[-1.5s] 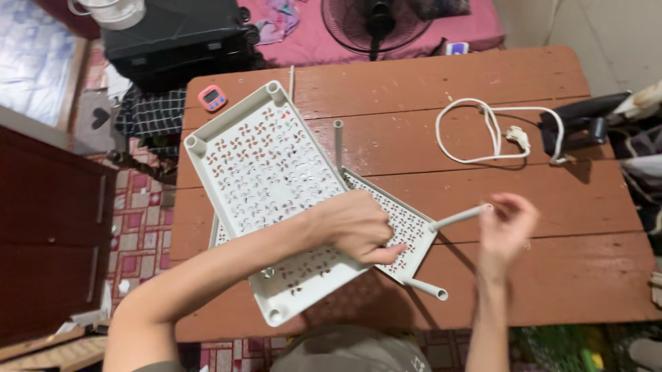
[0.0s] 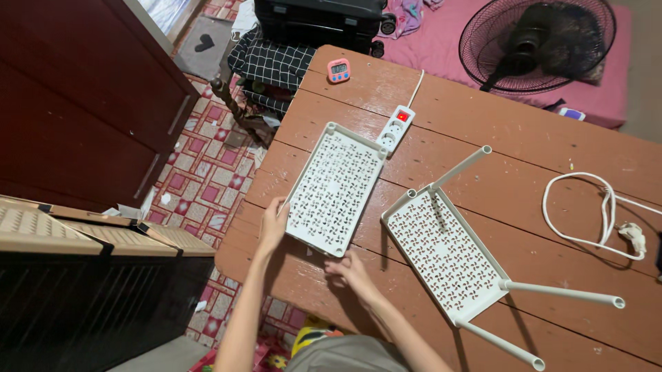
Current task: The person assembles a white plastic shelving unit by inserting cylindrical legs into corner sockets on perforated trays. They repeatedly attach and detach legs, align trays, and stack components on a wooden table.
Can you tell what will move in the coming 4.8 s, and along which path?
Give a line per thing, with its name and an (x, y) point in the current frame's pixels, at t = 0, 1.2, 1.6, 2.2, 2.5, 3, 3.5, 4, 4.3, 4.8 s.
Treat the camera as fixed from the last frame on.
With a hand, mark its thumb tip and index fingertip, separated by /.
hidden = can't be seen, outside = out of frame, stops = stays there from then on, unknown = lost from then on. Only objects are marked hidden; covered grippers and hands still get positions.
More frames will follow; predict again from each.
white perforated tray: (445, 253) (445, 253) (445, 253) (445, 253) (445, 253) (443, 218) (466, 230) (466, 230) (466, 230) (475, 237)
white plastic tube leg: (500, 344) (503, 291) (491, 285) (483, 288) (478, 287) (575, 300) (411, 253) (336, 188) (350, 184) (346, 193)
white plastic tube leg: (398, 205) (398, 205) (398, 205) (398, 205) (398, 205) (398, 205) (398, 205) (398, 205) (404, 207) (414, 232)
left hand: (288, 204)/(288, 201) (429, 276)/(443, 257) (451, 261)/(454, 231) (456, 269)/(455, 233) (453, 271)/(452, 234) (469, 267)/(459, 235) (402, 273)/(405, 277) (323, 207)/(314, 206) (342, 202)/(336, 194) (378, 214)/(382, 203)
right hand: (333, 263)/(335, 256) (472, 286)/(481, 282) (475, 283)/(485, 291) (458, 289)/(461, 280) (452, 291)/(455, 281) (465, 284)/(478, 287) (368, 336)/(370, 321) (388, 227)/(378, 213) (407, 244)/(386, 225) (402, 245)/(401, 231)

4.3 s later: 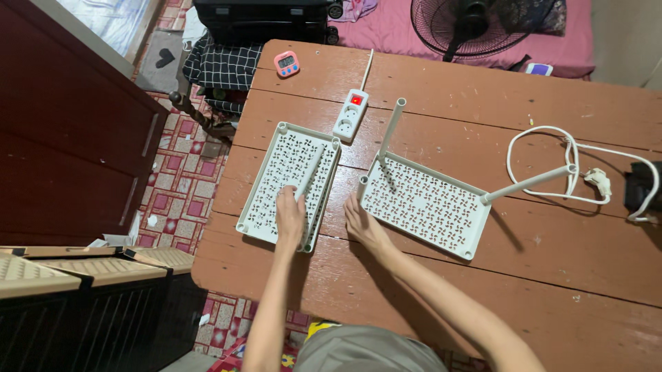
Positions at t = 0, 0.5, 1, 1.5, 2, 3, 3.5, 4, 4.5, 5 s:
white perforated tray: (425, 206) (436, 209) (448, 207) (446, 206) (445, 208) (445, 212) (445, 212) (450, 226) (446, 246) (443, 249)
white plastic tube leg: (361, 191) (378, 214) (397, 232) (399, 234) (418, 233) (282, 177) (290, 183) stops
white plastic tube leg: (391, 129) (391, 129) (391, 129) (391, 129) (391, 129) (391, 129) (391, 129) (391, 188) stops
left hand: (301, 196)/(295, 189) (338, 203)/(340, 191) (389, 218)/(393, 202) (387, 216)/(392, 199) (391, 218)/(392, 207) (280, 198)/(277, 177) (358, 213)/(345, 189) (384, 241)/(379, 216) (376, 233)/(374, 206) (371, 234)/(374, 226)
right hand: (373, 227)/(349, 212) (370, 229)/(367, 216) (397, 245)/(401, 234) (391, 246)/(392, 236) (366, 258)/(366, 258) (394, 222)/(378, 205) (394, 193)/(377, 172) (390, 211)/(393, 199) (384, 217)/(373, 208) (380, 207)/(387, 210)

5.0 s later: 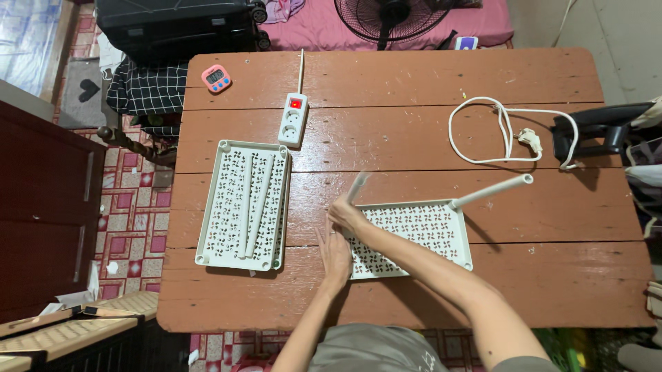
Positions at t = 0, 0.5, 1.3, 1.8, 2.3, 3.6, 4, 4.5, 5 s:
white perforated tray: (408, 240) (389, 249) stops
white plastic tube leg: (353, 193) (367, 216) (226, 191) (251, 205) stops
white plastic tube leg: (492, 191) (492, 191) (492, 191) (492, 191) (481, 204) (492, 212) (408, 238) (234, 208) (233, 198)
left hand: (339, 240)/(340, 230) (313, 243)/(319, 234) (227, 220)/(218, 199) (306, 217)/(288, 197) (425, 235)/(405, 202) (417, 231)/(406, 204) (380, 277)/(377, 266) (231, 231)/(223, 222) (228, 230)/(211, 217)
right hand: (343, 210)/(349, 212) (331, 280)/(338, 270) (369, 272)/(361, 263) (501, 213)/(528, 200) (464, 196)/(461, 201) (474, 189)/(482, 207) (405, 241)/(397, 238) (403, 252)/(399, 247) (281, 230)/(290, 202)

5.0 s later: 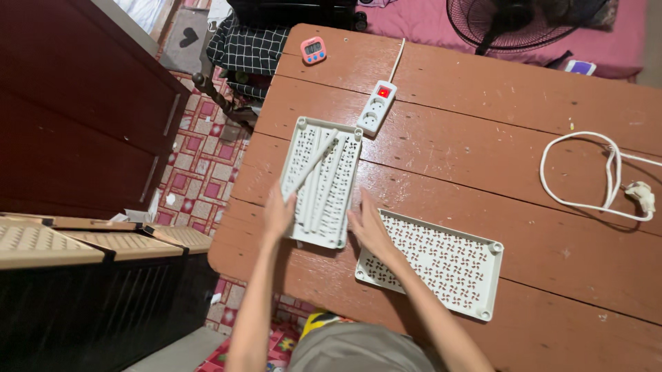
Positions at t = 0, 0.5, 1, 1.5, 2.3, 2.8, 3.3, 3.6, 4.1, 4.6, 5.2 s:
white perforated tray: (322, 183) (342, 193) (341, 189) (341, 189) (341, 189) (351, 192) (360, 196) (363, 197) (346, 198) (348, 196) (301, 170)
white perforated tray: (430, 263) (430, 263) (430, 263) (458, 204) (338, 199) (365, 199) (434, 194) (464, 218) (423, 221) (437, 224) (437, 224)
white plastic tube leg: (311, 167) (309, 185) stops
left hand: (293, 196)/(280, 179) (311, 205)/(300, 184) (353, 225)/(344, 206) (329, 211)/(323, 203) (290, 228)/(277, 217) (332, 204)/(326, 185) (343, 200)/(335, 186) (356, 212)/(346, 195) (340, 213)/(329, 194) (317, 204)/(305, 194) (263, 186)/(263, 192)
right hand: (347, 211)/(360, 186) (348, 230)/(364, 208) (402, 283)/(414, 246) (454, 263)/(442, 243) (373, 216)/(378, 191) (389, 216)/(399, 194) (473, 215)/(469, 210) (501, 236)/(498, 229) (454, 240)/(469, 228) (404, 227)/(410, 214) (378, 217)/(384, 201)

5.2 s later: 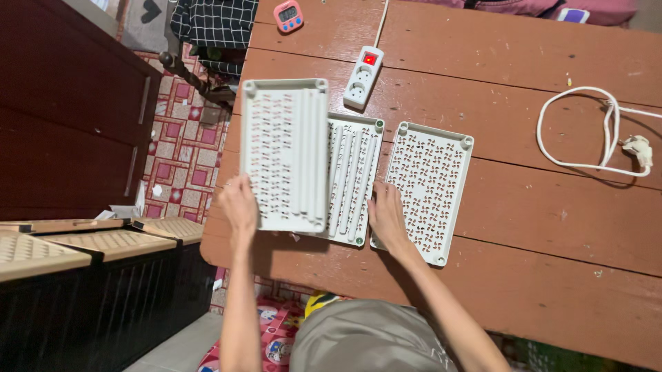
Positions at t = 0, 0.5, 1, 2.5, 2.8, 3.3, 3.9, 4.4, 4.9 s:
white perforated tray: (284, 155) (269, 175) (290, 175) stops
white perforated tray with green sockets: (346, 180) (351, 183) (360, 188) stops
white plastic tube leg: (362, 186) (362, 186) (386, 193) (556, 165) (593, 127) (552, 123) (537, 123) (524, 130) (521, 124)
left hand: (244, 176)/(246, 182) (234, 191)/(232, 195) (280, 200)/(262, 185) (457, 217)/(455, 185) (456, 208)/(454, 182) (456, 206)/(454, 180) (456, 205)/(454, 178) (455, 206)/(453, 178) (447, 208)/(450, 186)
right hand: (370, 200)/(376, 182) (386, 204)/(388, 191) (395, 208)/(398, 199) (547, 162)/(540, 157) (588, 114)/(578, 130) (544, 107)/(544, 133) (523, 105)/(522, 129) (521, 109)/(515, 133) (515, 152)/(538, 145)

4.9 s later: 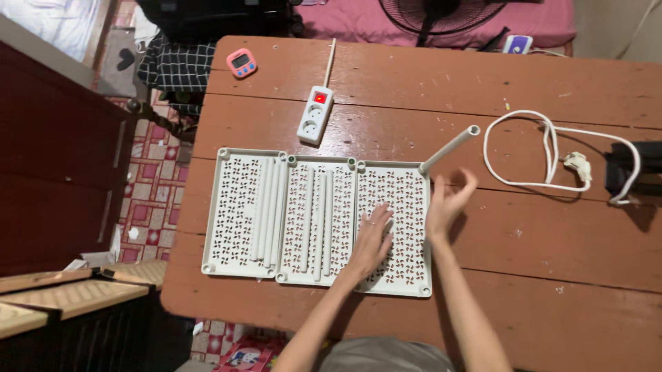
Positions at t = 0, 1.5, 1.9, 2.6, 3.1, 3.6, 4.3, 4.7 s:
white plastic tube leg: (328, 223) (390, 153) (357, 147) (359, 144) stops
white plastic tube leg: (320, 226) (320, 226) (320, 226) (320, 226) (320, 226) (314, 226) (393, 229) (503, 282)
left hand: (390, 236)/(390, 214) (356, 244)/(354, 219) (355, 247)/(355, 221) (352, 244)/(353, 219) (312, 255)/(305, 238) (302, 259)/(291, 240) (316, 259)/(307, 241) (400, 297)/(402, 267)
right hand: (439, 178)/(459, 171) (383, 133)/(385, 155) (345, 139)/(350, 159) (345, 133)/(345, 153) (324, 225)/(328, 215) (307, 238)/(316, 225) (396, 233)/(387, 226) (493, 265)/(492, 290)

